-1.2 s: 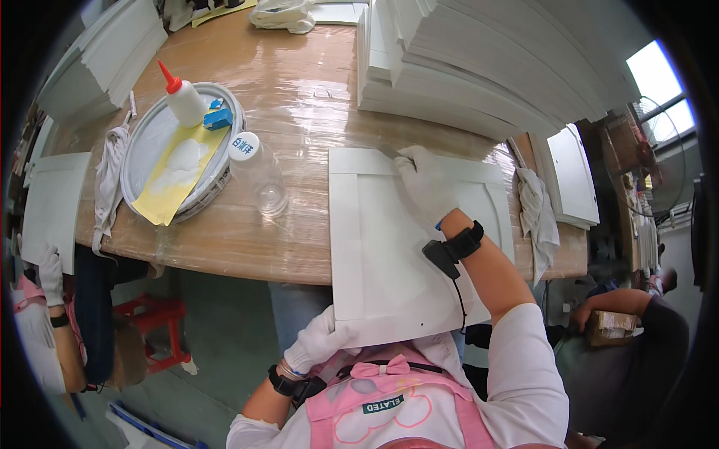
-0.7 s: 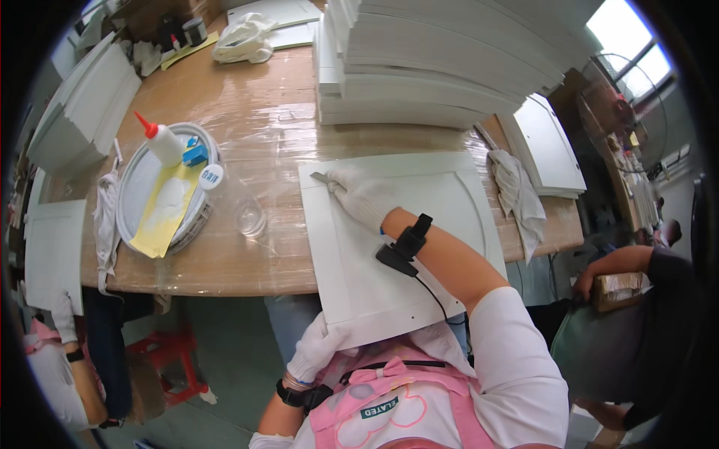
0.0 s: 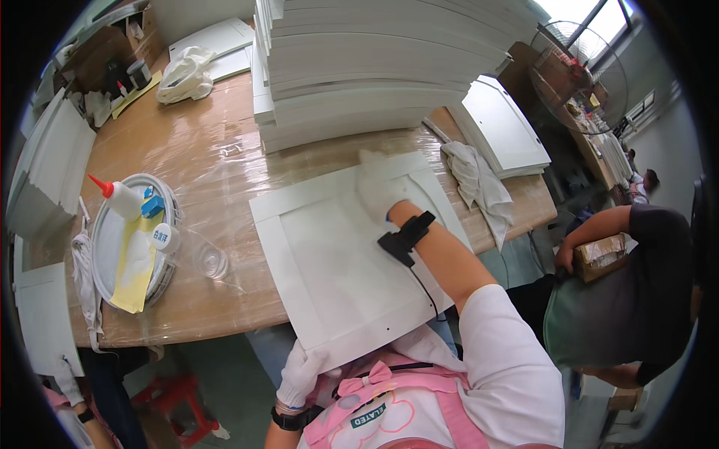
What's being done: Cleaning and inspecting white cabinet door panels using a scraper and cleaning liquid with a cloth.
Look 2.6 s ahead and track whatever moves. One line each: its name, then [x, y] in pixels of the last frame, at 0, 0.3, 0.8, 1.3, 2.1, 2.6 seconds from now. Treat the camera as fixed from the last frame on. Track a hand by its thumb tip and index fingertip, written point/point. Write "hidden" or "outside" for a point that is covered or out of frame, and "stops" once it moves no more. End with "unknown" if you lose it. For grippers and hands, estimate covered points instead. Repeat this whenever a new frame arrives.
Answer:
thin metal scraper blade: hidden hidden hidden hidden [251, 222] [229, 212]
right hand: [363, 171]/[365, 160] [357, 176]/[358, 169] [417, 158]/[417, 153] [313, 185]/[309, 173] [273, 212]/[265, 197] [244, 206]/[243, 202]

